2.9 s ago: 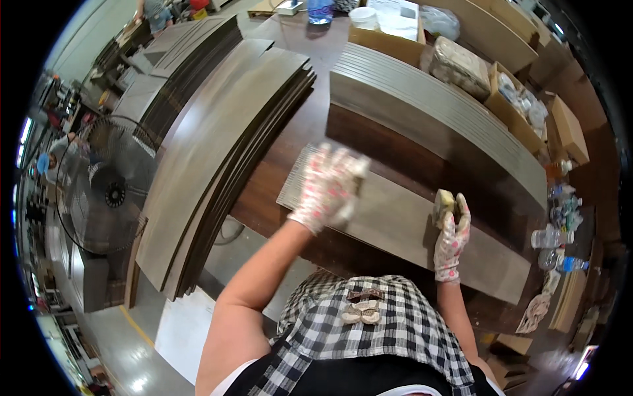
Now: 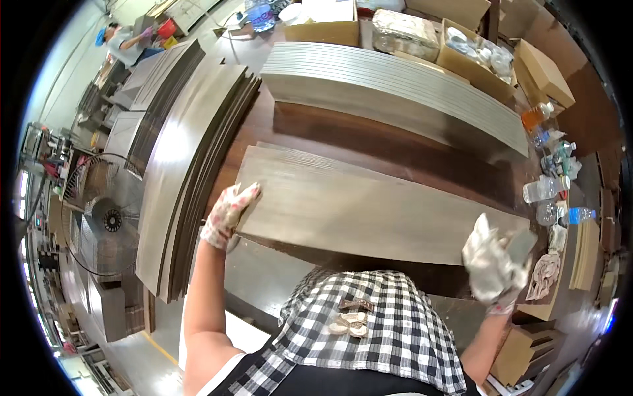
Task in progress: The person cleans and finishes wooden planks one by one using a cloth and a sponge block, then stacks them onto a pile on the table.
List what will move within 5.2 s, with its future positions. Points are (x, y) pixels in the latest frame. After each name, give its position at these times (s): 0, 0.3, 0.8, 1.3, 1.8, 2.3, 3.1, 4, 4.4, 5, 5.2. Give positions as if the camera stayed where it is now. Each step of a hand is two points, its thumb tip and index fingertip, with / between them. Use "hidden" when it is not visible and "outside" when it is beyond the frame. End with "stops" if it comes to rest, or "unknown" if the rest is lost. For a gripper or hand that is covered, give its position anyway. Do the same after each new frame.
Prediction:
crumpled off-white cloth: (488, 262) (436, 291) (274, 223) (252, 192) (317, 217) (280, 213) (247, 191) (214, 221) (285, 216) (289, 227) (288, 224)
yellow and grey sponge block: (520, 246) (470, 272) (257, 186) (238, 153) (362, 149) (265, 151) (523, 207) (539, 252) (422, 187) (266, 155) (344, 170)
grey-brown wooden plank: (376, 214) (375, 205) (228, 168) (181, 166) stops
grey-brown wooden plank: (302, 155) (302, 155) (302, 155) (302, 155) (302, 155) (302, 155) (395, 215) (386, 218) stops
left hand: (250, 204)/(253, 194) (261, 186)/(264, 190) (154, 279)/(160, 274) (130, 289)/(122, 289) (307, 224)/(312, 193) (269, 201)/(268, 186) (237, 166)/(237, 150) (182, 208)/(173, 190) (349, 229)/(350, 206) (346, 246)/(350, 231) (341, 235)/(347, 218)
right hand: (528, 256)/(511, 233) (483, 276)/(463, 258) (262, 191)/(258, 176) (240, 149)/(242, 143) (361, 152)/(368, 135) (265, 160)/(270, 138) (527, 206)/(536, 207) (547, 257)/(545, 250) (424, 193)/(427, 172) (264, 161)/(266, 141) (344, 178)/(345, 157)

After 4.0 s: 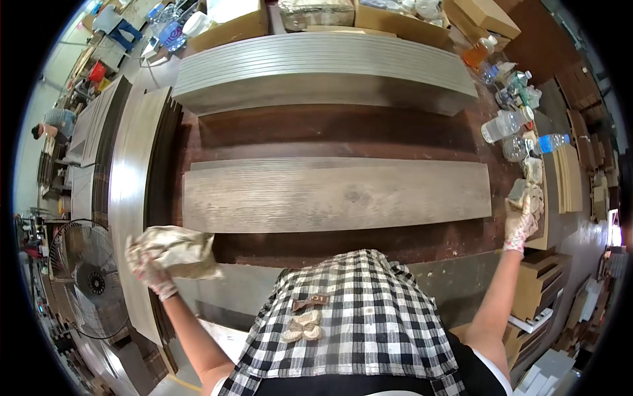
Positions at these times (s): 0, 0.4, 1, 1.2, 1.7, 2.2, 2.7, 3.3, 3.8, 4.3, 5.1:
crumpled off-white cloth: (180, 251) (237, 229) (248, 238) (244, 236) (230, 239) (392, 199) (461, 193) (344, 194) (194, 220) (205, 254) (210, 215)
yellow and grey sponge block: (519, 193) (371, 160) (204, 174) (282, 166) (509, 156) (498, 174) (500, 186) (499, 177) (509, 174) (443, 201) (408, 242)
left hand: (147, 249)/(134, 235) (303, 225)/(297, 201) (308, 241)/(307, 225) (300, 232)/(300, 213) (223, 222)/(217, 208) (397, 209)/(399, 180) (467, 194)/(477, 168) (353, 196)/(356, 159) (176, 199)/(172, 190) (172, 238)/(174, 229) (207, 215)/(196, 202)
right hand: (530, 197)/(526, 189) (374, 165)/(372, 142) (203, 181)/(202, 160) (284, 174)/(280, 152) (505, 158)/(515, 150) (507, 185)/(509, 176) (508, 198)/(507, 188) (509, 187)/(511, 178) (513, 172)/(516, 165) (463, 203)/(440, 177) (424, 238)/(402, 222)

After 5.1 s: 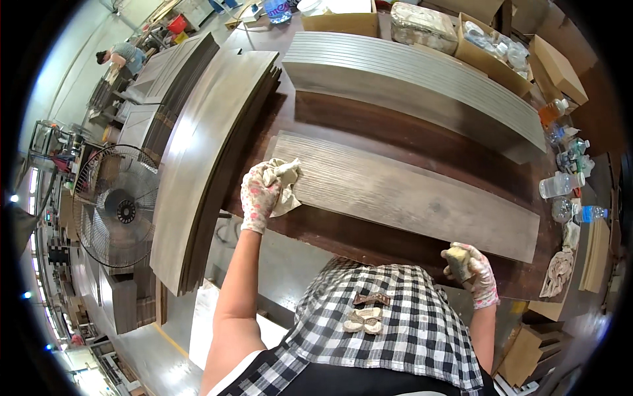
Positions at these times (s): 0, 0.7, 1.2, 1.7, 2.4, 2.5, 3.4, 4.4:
crumpled off-white cloth: (282, 183) (304, 241) (201, 294) (181, 302) (173, 259) (227, 217) (328, 184) (238, 160)
yellow and grey sponge block: (457, 262) (470, 264) (296, 191) (231, 166) (305, 118) (352, 132) (334, 131) (570, 216)
grey-brown wooden plank: (408, 196) (424, 218) (279, 156) (207, 176) (189, 152) stops
grey-brown wooden plank: hidden (377, 188) (377, 188) (377, 188) (377, 188) (377, 188) (377, 188) (438, 191)
left hand: (278, 182)/(272, 166) (305, 231)/(305, 223) (195, 288)/(193, 279) (180, 299)/(176, 289) (178, 258)/(166, 246) (232, 213)/(218, 202) (330, 185)/(327, 166) (225, 147)/(229, 140)
right hand: (473, 261)/(456, 244) (486, 265)/(471, 245) (305, 188)/(295, 177) (223, 160)/(228, 161) (306, 111)/(307, 107) (353, 128)/(356, 114) (334, 139)/(339, 116) (576, 225)/(569, 211)

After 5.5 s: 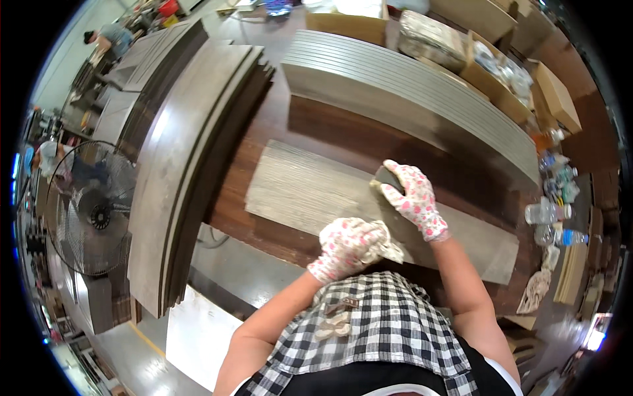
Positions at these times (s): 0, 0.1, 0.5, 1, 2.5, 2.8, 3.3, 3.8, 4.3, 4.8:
crumpled off-white cloth: (376, 243) (379, 244) (375, 249) (358, 240) (487, 217) (502, 200) (232, 174) (219, 172) (160, 241) (150, 311)
yellow and grey sponge block: (386, 180) (341, 168) (299, 157) (509, 230) (502, 232) (502, 230) (506, 227) (453, 282) (452, 246) (219, 148)
grey-brown wooden plank: (376, 210) (376, 210) (376, 210) (376, 210) (371, 224) (366, 228) (363, 223) (381, 217) (346, 210) (185, 179)
left hand: (381, 254)/(381, 235) (381, 256)/(384, 237) (368, 254)/(375, 237) (361, 249)/(361, 230) (482, 221)/(494, 207) (490, 209)/(499, 196) (237, 191)/(237, 183) (220, 173)/(220, 160) (161, 259)/(155, 246) (150, 309)/(139, 302)
right hand: (384, 188)/(389, 165) (340, 176)/(344, 152) (299, 164)/(303, 143) (507, 231)/(514, 220) (506, 239)/(512, 231) (505, 238)/(513, 230) (511, 231)/(517, 224) (471, 284)/(454, 266) (469, 251)/(456, 223) (220, 141)/(216, 138)

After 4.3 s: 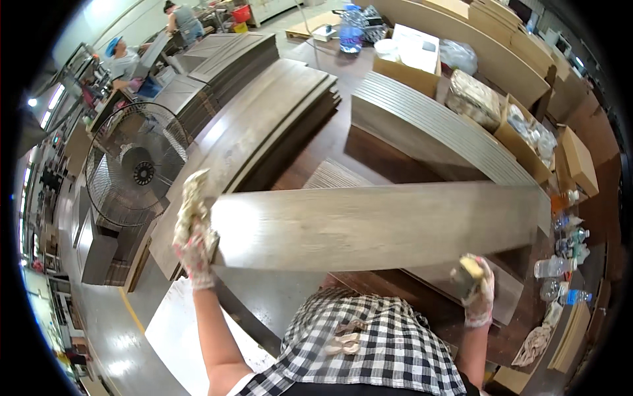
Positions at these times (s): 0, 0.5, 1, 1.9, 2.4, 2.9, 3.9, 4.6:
crumpled off-white cloth: (196, 210) (152, 277) (111, 229) (324, 175) (273, 164) (330, 229) (370, 265) (432, 270)
yellow and grey sponge block: (468, 275) (282, 147) (423, 195) (528, 291) (536, 314) (496, 270) (351, 187) (529, 298)
grey-brown wooden plank: (381, 228) (237, 167) (229, 147) stops
grey-brown wooden plank: (450, 277) (450, 277) (450, 277) (431, 263) (424, 267) (406, 258) stops
left hand: (190, 226)/(189, 213) (152, 275)/(144, 264) (117, 243)/(104, 231) (317, 186)/(327, 170) (280, 175)/(277, 153) (317, 223)/(313, 213) (363, 271)/(363, 260) (420, 285)/(432, 264)
right hand: (483, 280)/(474, 256) (287, 140)/(281, 139) (429, 192)/(427, 185) (532, 292)/(534, 292) (538, 320)/(535, 307) (495, 277)/(503, 263) (349, 194)/(353, 179) (534, 300)/(539, 296)

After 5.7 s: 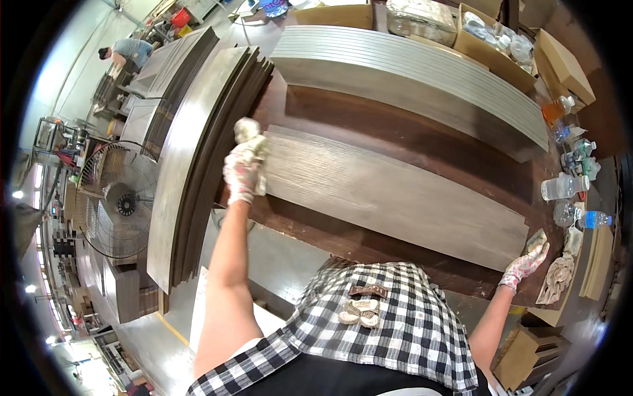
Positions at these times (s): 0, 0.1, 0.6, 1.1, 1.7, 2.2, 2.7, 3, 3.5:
crumpled off-white cloth: (252, 150) (228, 166) (286, 188) (290, 212) (224, 246) (183, 286) (203, 262) (200, 253) (213, 232)
yellow and grey sponge block: (536, 243) (536, 241) (452, 272) (459, 264) (415, 206) (222, 157) (224, 143) (225, 148) (158, 275)
grey-brown wooden plank: (396, 198) (396, 198) (394, 196) (406, 203) (333, 176) (187, 183) (170, 200) stops
left hand: (262, 154)/(263, 143) (230, 157)/(234, 146) (279, 190)/(276, 182) (279, 209)/(280, 199) (216, 255)/(215, 241) (182, 296)/(180, 293) (200, 265)/(191, 257) (200, 253)/(184, 245) (221, 237)/(204, 231)
right hand: (541, 247)/(547, 243) (542, 245)/(546, 239) (466, 269)/(455, 257) (475, 262)/(462, 249) (426, 204)/(409, 185) (216, 143)/(216, 145) (217, 129)/(217, 133) (216, 137)/(217, 139) (161, 276)/(150, 272)

